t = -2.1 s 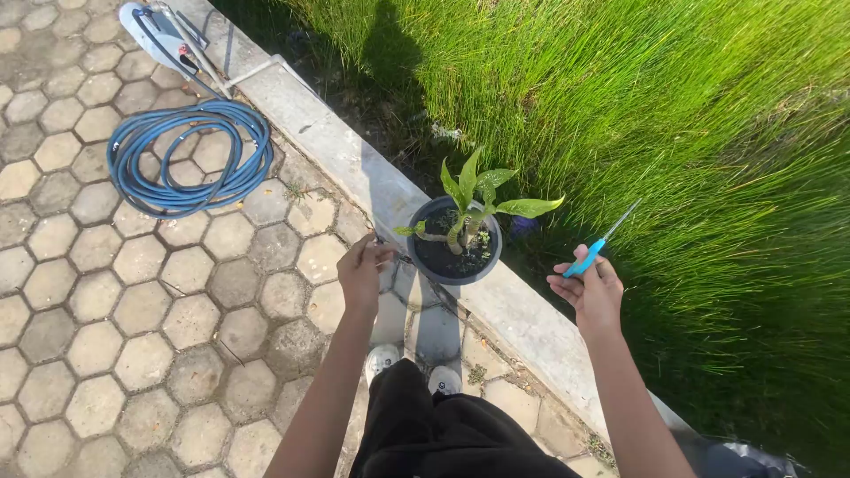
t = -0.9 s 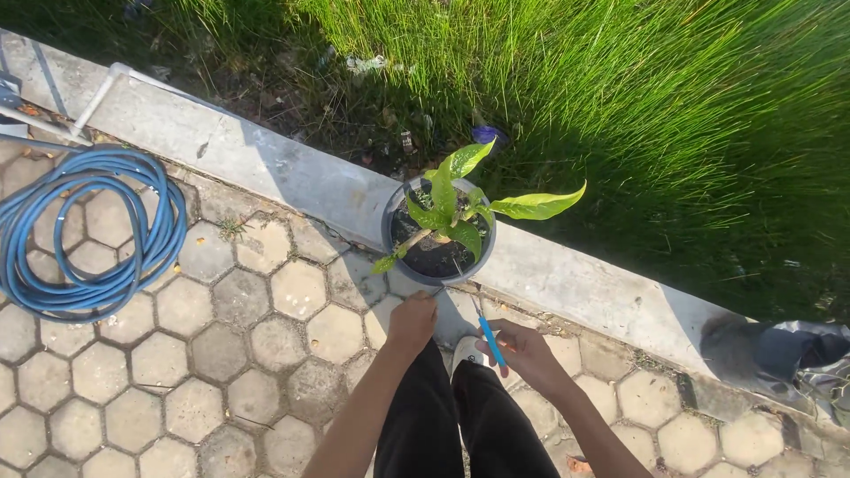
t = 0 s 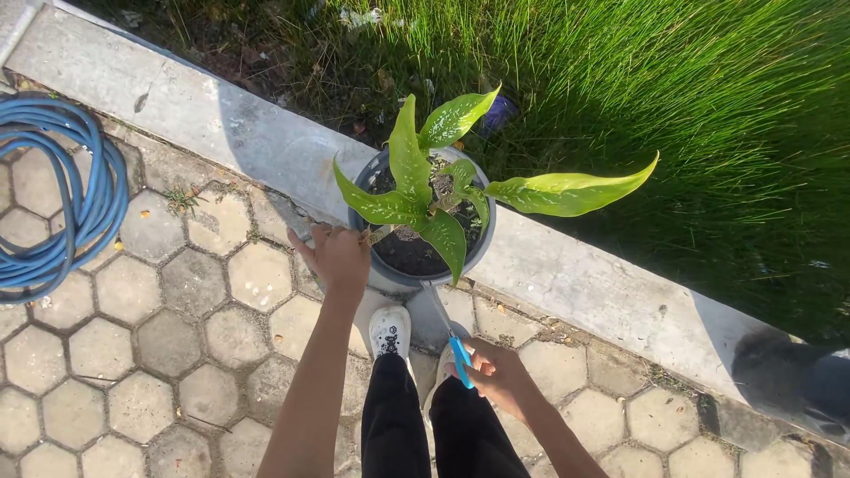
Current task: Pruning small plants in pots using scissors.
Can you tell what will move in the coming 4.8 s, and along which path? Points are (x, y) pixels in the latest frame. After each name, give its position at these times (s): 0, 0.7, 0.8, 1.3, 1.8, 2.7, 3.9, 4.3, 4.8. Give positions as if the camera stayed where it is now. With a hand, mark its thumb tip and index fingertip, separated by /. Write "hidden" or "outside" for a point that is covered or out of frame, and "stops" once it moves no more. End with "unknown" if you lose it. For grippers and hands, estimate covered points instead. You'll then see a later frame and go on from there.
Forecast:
blue-handled scissors: (454, 343) (400, 296) (400, 294) (391, 292) (408, 292) (395, 97) outside outside outside
small withered leaf piece: hidden (343, 253) (343, 253) (349, 257) (319, 208) (349, 194) outside outside hidden
left hand: (364, 245)/(356, 249) (363, 244)/(358, 246) (360, 246)/(355, 248) (370, 248)/(364, 248) (321, 227)/(326, 221) (344, 206)/(355, 201) outside outside outside
right hand: (449, 368)/(454, 350) (402, 318)/(408, 300) (403, 318)/(411, 299) (396, 311)/(401, 293) (404, 321)/(415, 296) (364, 166)/(376, 133) outside outside outside

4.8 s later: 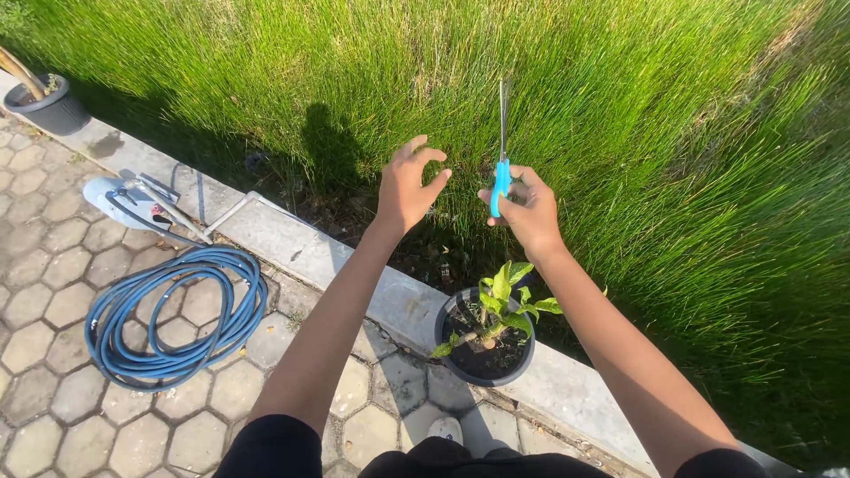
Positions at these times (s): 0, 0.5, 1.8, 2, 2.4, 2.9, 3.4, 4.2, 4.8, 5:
blue-handled scissors: (503, 165) (512, 197) (609, 435) (594, 435) (573, 402) (563, 366) (548, 372) stops
bunch of small weed sprigs: hidden hidden hidden hidden (499, 383) (508, 361) (506, 353) (506, 359) (502, 359) (499, 354)
left hand: (448, 173)/(438, 152) (418, 238)/(420, 231) (504, 444)/(501, 436) (506, 435)/(504, 428) (505, 400)/(504, 393) (511, 367)/(505, 364) (507, 356)/(500, 354) (506, 355)/(498, 355) (501, 365)/(499, 355) (496, 357)/(494, 352)
right hand: (495, 193)/(499, 173) (496, 221)/(501, 211) (611, 460)/(620, 451) (599, 455)/(608, 441) (587, 422)/(582, 396) (579, 383)/(564, 365) (563, 387)/(553, 369) (562, 378)/(561, 370) (564, 382)/(558, 364) (562, 383)/(553, 364)

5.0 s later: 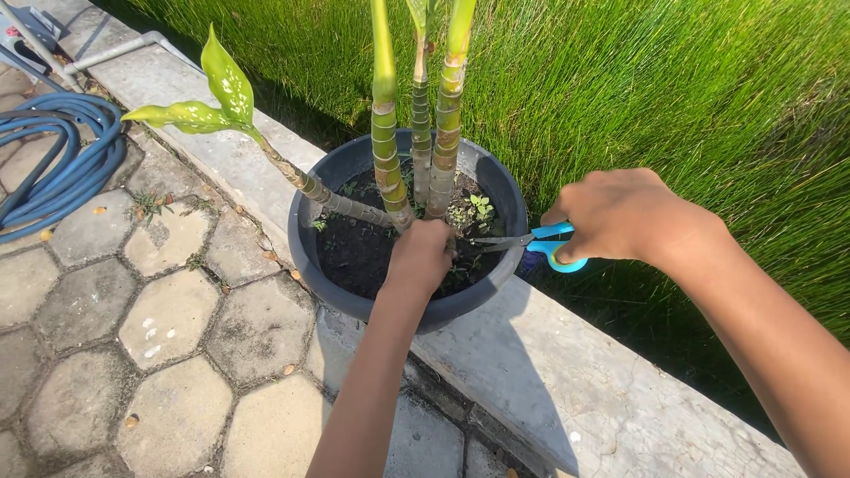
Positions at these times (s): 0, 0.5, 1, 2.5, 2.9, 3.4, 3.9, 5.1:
blue-handled scissors: (533, 239) (520, 245) (514, 246) (660, 135) outside outside outside outside
bunch of small weed sprigs: (454, 247) hidden hidden (503, 48) (565, 68) (713, 133) hidden hidden
left hand: (449, 255)/(447, 247) (455, 248)/(447, 244) (453, 240)/(447, 237) (554, 31)/(546, 26) (617, 64)/(613, 59) (724, 92)/(720, 89) outside (818, 68)/(795, 77)
right hand: (564, 270)/(549, 241) (554, 265)/(544, 250) (546, 262)/(539, 247) (691, 203)/(659, 178) (760, 8)/outside outside outside outside

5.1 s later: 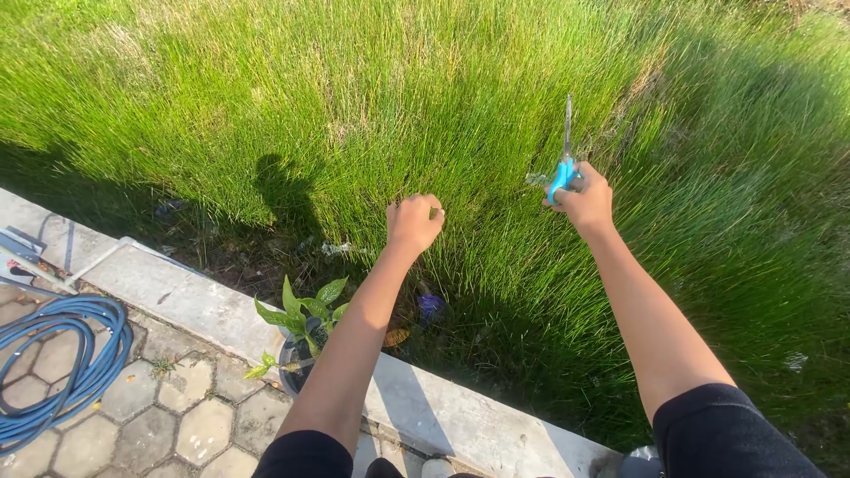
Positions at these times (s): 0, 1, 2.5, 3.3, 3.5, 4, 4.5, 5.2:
blue-handled scissors: (566, 162) (506, 244) (436, 313) (427, 311) (433, 306) (432, 306) (422, 311) (428, 299)
left hand: (439, 212)/(438, 212) (398, 263)/(391, 263) (403, 326)/(403, 321) (404, 315)/(399, 312) (403, 315)/(397, 308) (397, 319)/(403, 309) (401, 313)/(400, 309) (395, 313)/(396, 305)
right hand: (557, 190)/(562, 172) (505, 263)/(514, 258) (451, 317)/(451, 304) (438, 310)/(439, 301) (449, 312)/(453, 297) (447, 310)/(451, 299) (435, 312)/(432, 303) (442, 300)/(445, 292)

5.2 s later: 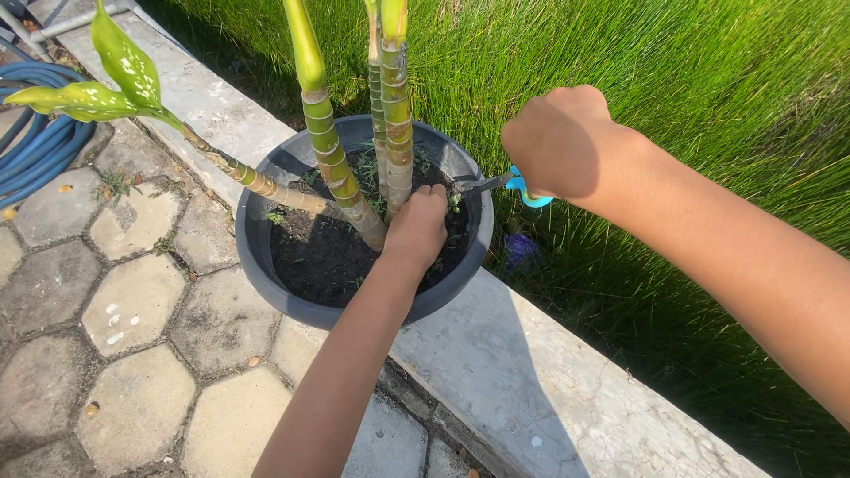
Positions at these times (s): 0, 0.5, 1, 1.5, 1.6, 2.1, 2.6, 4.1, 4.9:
blue-handled scissors: (507, 181) (496, 201) (491, 188) (489, 191) (484, 195) (507, 183) (568, 167) hidden hidden
bunch of small leafy weeds: (453, 199) hidden hidden hidden hidden hidden (436, 210) hidden hidden
left hand: (431, 217)/(436, 203) (430, 225)/(449, 181) (432, 207)/(434, 196) (437, 206)/(437, 195) (438, 206)/(439, 194) (435, 226)/(441, 203) (450, 211)/(458, 204) outside outside
right hand: (540, 188)/(550, 171) (525, 209)/(526, 188) (517, 190)/(522, 185) (523, 197)/(532, 183) (516, 197)/(525, 185) (538, 209)/(556, 192) (570, 213)/(588, 204) unknown

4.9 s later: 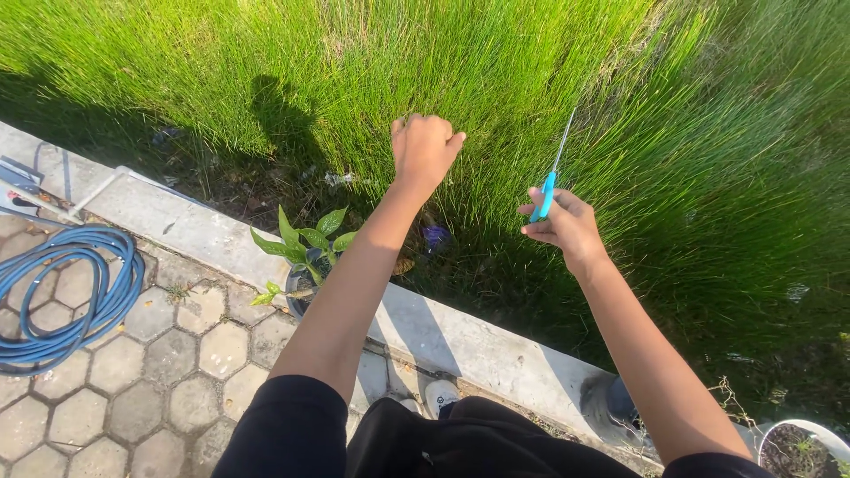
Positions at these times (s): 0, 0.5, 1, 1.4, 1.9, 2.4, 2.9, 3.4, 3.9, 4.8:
blue-handled scissors: (551, 177) (552, 172) (590, 171) (549, 218) (488, 314) (455, 306) (437, 298) (427, 299) (435, 303) (436, 310)
left hand: (461, 138)/(447, 150) (465, 153)/(447, 162) (520, 239)/(523, 200) (400, 243)/(403, 239) (387, 334)/(387, 332) (400, 325)/(392, 313) (396, 303)/(393, 299) (395, 299)/(392, 297) (403, 310)/(394, 307) (401, 322)/(400, 313)
right hand: (535, 189)/(532, 197) (532, 187)/(536, 195) (589, 152)/(561, 167) (534, 240)/(540, 241) (503, 331)/(502, 304) (473, 314)/(472, 295) (453, 306)/(451, 285) (443, 305)/(444, 289) (453, 307)/(451, 289) (454, 312)/(447, 295)

